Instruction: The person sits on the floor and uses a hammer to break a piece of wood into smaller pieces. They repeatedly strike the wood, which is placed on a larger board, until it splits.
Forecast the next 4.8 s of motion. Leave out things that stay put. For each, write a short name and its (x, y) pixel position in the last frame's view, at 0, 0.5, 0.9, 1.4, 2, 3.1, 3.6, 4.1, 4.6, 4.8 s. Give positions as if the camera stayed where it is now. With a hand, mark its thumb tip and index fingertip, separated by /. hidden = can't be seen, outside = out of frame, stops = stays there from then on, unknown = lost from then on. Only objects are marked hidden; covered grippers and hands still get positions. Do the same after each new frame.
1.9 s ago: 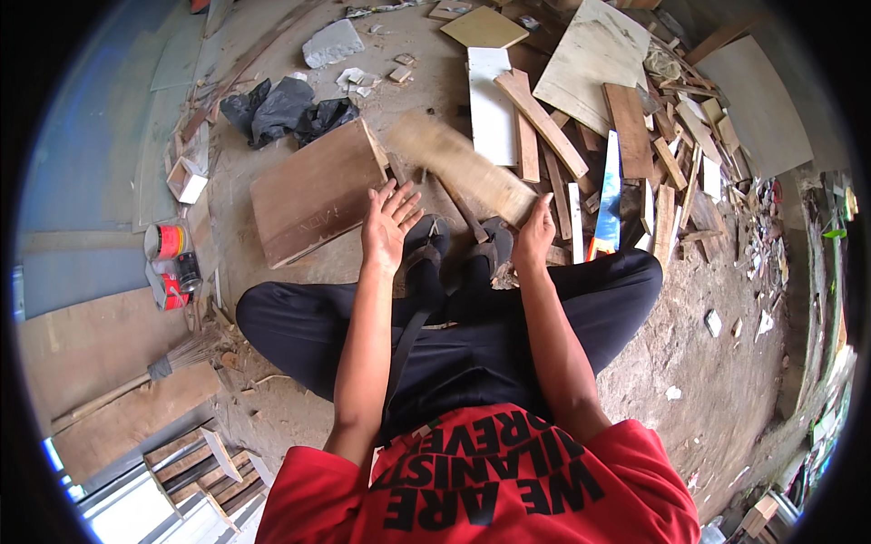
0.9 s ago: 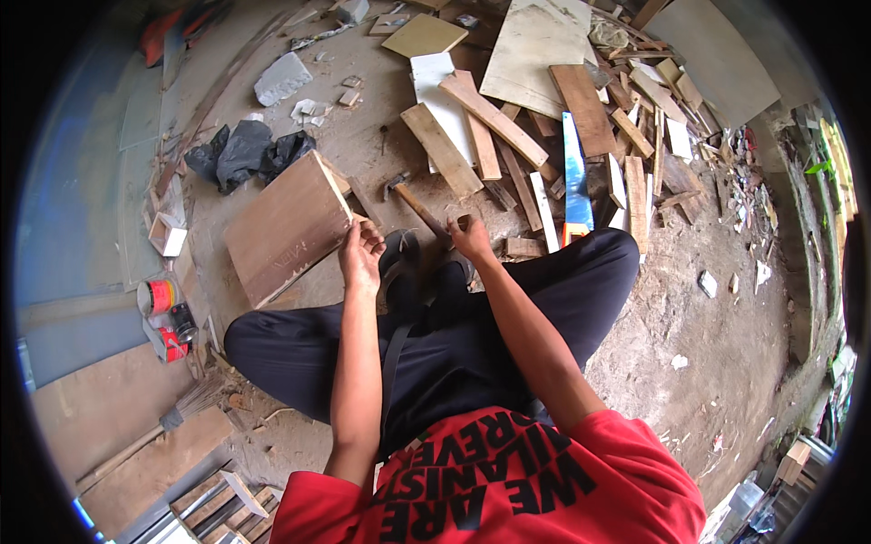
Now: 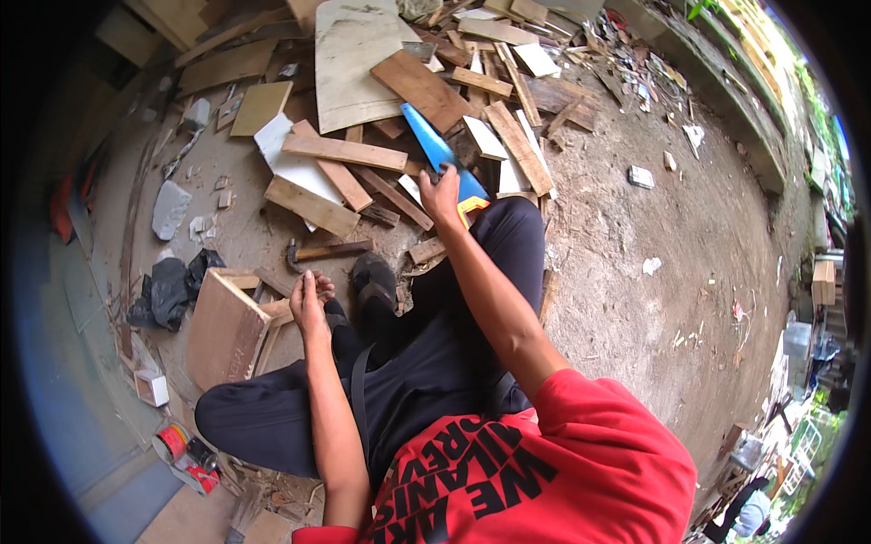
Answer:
rough light wooden plank: (519, 148) (511, 143) (510, 140) (373, 143) (266, 354) (302, 330) (293, 329) (288, 330) (291, 325) (291, 318)
claw hammer with wooden handle: (328, 250) (328, 250) (328, 250) (328, 250) (328, 250) (328, 250) (321, 249) (327, 250) (296, 269) (254, 289)
left hand: (306, 272)/(318, 273) (311, 299)/(322, 301) (324, 294)/(333, 297) (314, 272)/(324, 266) (247, 348)/(250, 340) (282, 318)/(303, 325) (289, 325)/(296, 319) (284, 322)/(298, 321) (284, 318)/(291, 313) (285, 314)/(292, 309)
right hand: (423, 173)/(443, 163) (524, 185)/(544, 171) (521, 176)/(543, 164) (419, 189)/(398, 197) (310, 287)/(316, 305) (352, 255)/(347, 228) (351, 256)/(343, 233) (368, 243)/(362, 231) (323, 267)/(332, 262) (298, 285)/(310, 286)

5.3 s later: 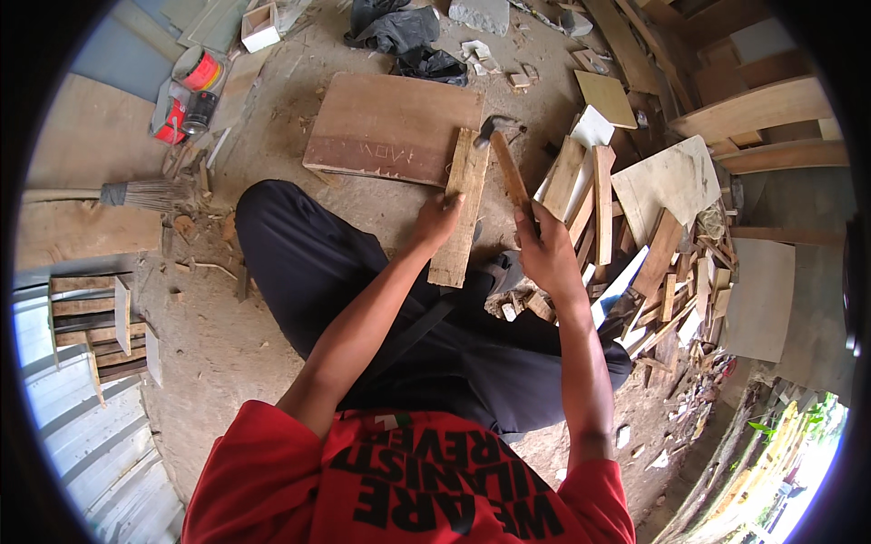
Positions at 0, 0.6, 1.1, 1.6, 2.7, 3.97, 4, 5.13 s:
rough light wooden plank: (459, 207) (460, 206) (461, 206) (461, 204) (463, 206) (483, 220) (482, 221) (467, 205)
claw hammer with wooden handle: (512, 175) (519, 153) (512, 157) (508, 162) (513, 187) (554, 241) (552, 242) (545, 233)
left hand: (462, 195)/(457, 199) (463, 194)/(457, 197) (465, 194)/(457, 205) (469, 193)/(460, 203) (468, 195)/(460, 198) (472, 192)/(479, 216) (471, 192)/(477, 215) (463, 217)/(475, 201)
right hand: (520, 215)/(521, 215) (534, 185)/(538, 194) (531, 173)/(536, 170) (531, 184)/(538, 176) (534, 226)/(539, 204) (553, 288)/(563, 261) (553, 288)/(563, 262) (549, 282)/(562, 253)

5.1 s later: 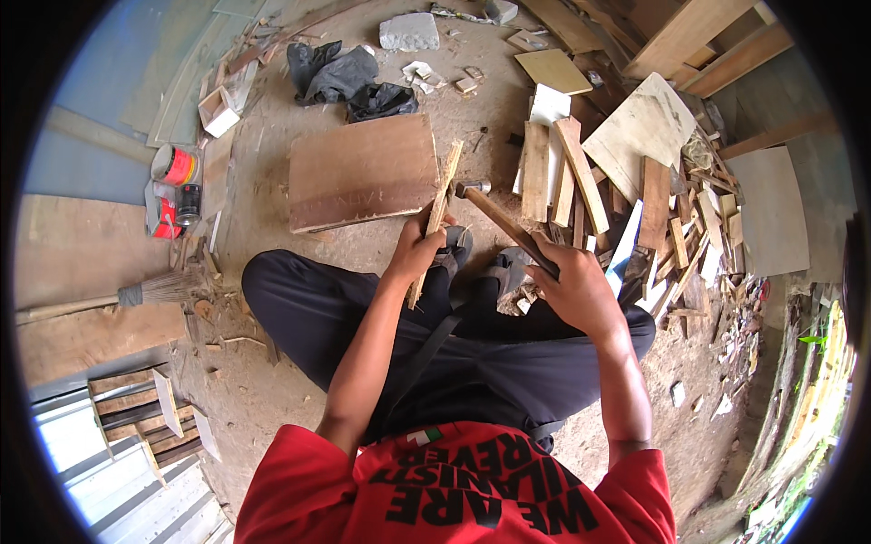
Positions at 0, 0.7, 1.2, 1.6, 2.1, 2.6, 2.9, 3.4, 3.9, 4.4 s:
rough light wooden plank: (435, 223) (396, 211) (378, 171) (358, 170) stops
claw hammer with wooden handle: (508, 226) (541, 231) (520, 234) (502, 254) (482, 251) (480, 251) (487, 248) (483, 254) (499, 252) (492, 248)
left hand: (444, 233)/(451, 215) (387, 219)/(417, 177) (380, 143)/(382, 148) (340, 137)/(341, 134) (443, 207)/(444, 206) (441, 209)/(441, 208) (460, 202)/(454, 202) (450, 217)/(449, 216) (426, 189)/(424, 180) (422, 216)/(414, 195)
right hand: (532, 269)/(537, 238) (576, 279)/(575, 246) (532, 272)/(535, 252) (507, 292)/(512, 275) (494, 291)/(503, 267) (494, 288)/(503, 267) (497, 286)/(507, 265) (493, 287)/(505, 270) (501, 280)/(514, 270) (499, 282)/(509, 274)

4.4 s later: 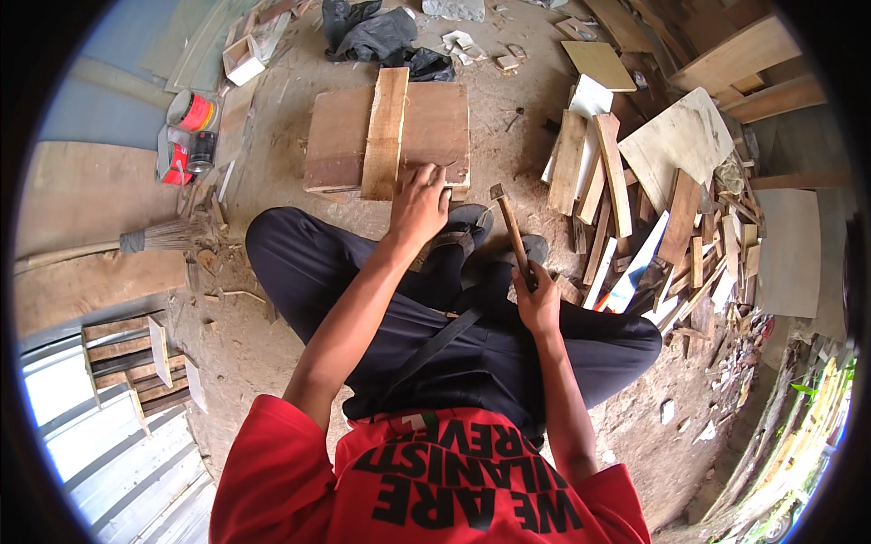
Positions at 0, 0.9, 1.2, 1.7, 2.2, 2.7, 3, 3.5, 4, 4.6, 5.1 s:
claw hammer with wooden handle: (514, 234) (470, 201) (466, 197) (464, 202) (466, 200) (469, 198) (467, 198) stops
right hand: (516, 271)/(527, 264) (478, 239)/(487, 232) (475, 237)/(485, 229) (476, 242)/(483, 233) (479, 241)/(485, 230) (479, 240)/(486, 230) (478, 241)/(486, 232) stops

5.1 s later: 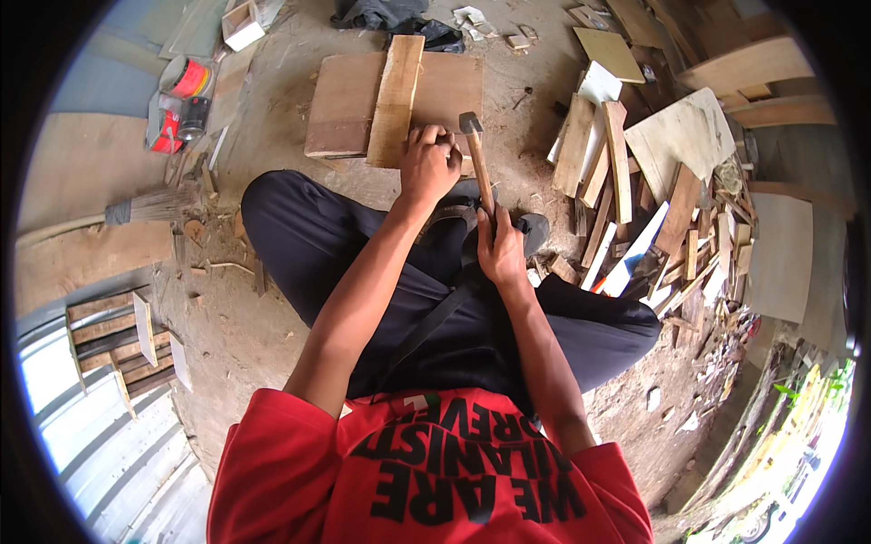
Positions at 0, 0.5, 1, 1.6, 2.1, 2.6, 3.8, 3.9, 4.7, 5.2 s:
rough light wooden plank: (395, 99) (395, 99) (395, 99) (395, 99) (395, 99) (395, 99) (395, 99) (395, 99) (390, 107) (434, 93)
claw hammer with wooden handle: (482, 175) (529, 188) (529, 181) (522, 180) (530, 135) (532, 139) (524, 128) (524, 140) (539, 173) (557, 205)
left hand: (455, 151)/(452, 141) (454, 132)/(446, 129) (433, 16)/(417, 15) (455, 87)/(448, 74) (480, 107)/(463, 77) (475, 116)/(461, 87) (475, 110)/(463, 79) (477, 109)/(464, 78) (387, 159)/(360, 144) (428, 136)/(410, 105)
right hand: (481, 218)/(489, 213) (515, 222)/(514, 225) (514, 221)/(514, 228) (510, 213)/(514, 214) (511, 155)/(519, 143) (456, 88)/(451, 82) (504, 150)/(517, 135) (503, 169)/(519, 148) (520, 171)/(530, 174) (536, 193)/(536, 201)

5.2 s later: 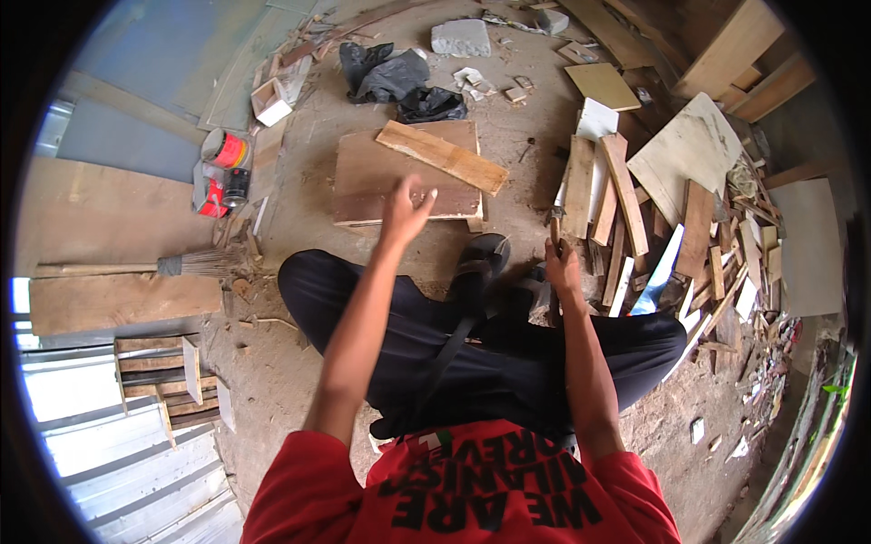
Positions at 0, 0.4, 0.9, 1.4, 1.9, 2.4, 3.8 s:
rough light wooden plank: (442, 156) (445, 157) (432, 186) (466, 186) stops
claw hammer with wooden handle: (557, 248) (535, 255) (508, 244) (503, 235) (477, 197) (480, 175) (480, 202)
left hand: (441, 197)/(423, 170) (449, 182)/(447, 137) (455, 200)/(428, 169) (478, 198)/(460, 165) (484, 196)/(467, 164) stops
right hand: (549, 239)/(552, 247) (536, 255)/(532, 265) (517, 257)/(526, 243) (516, 250)/(527, 235) (505, 223)/(514, 211) (512, 211)/(522, 195) (505, 226)/(516, 209)

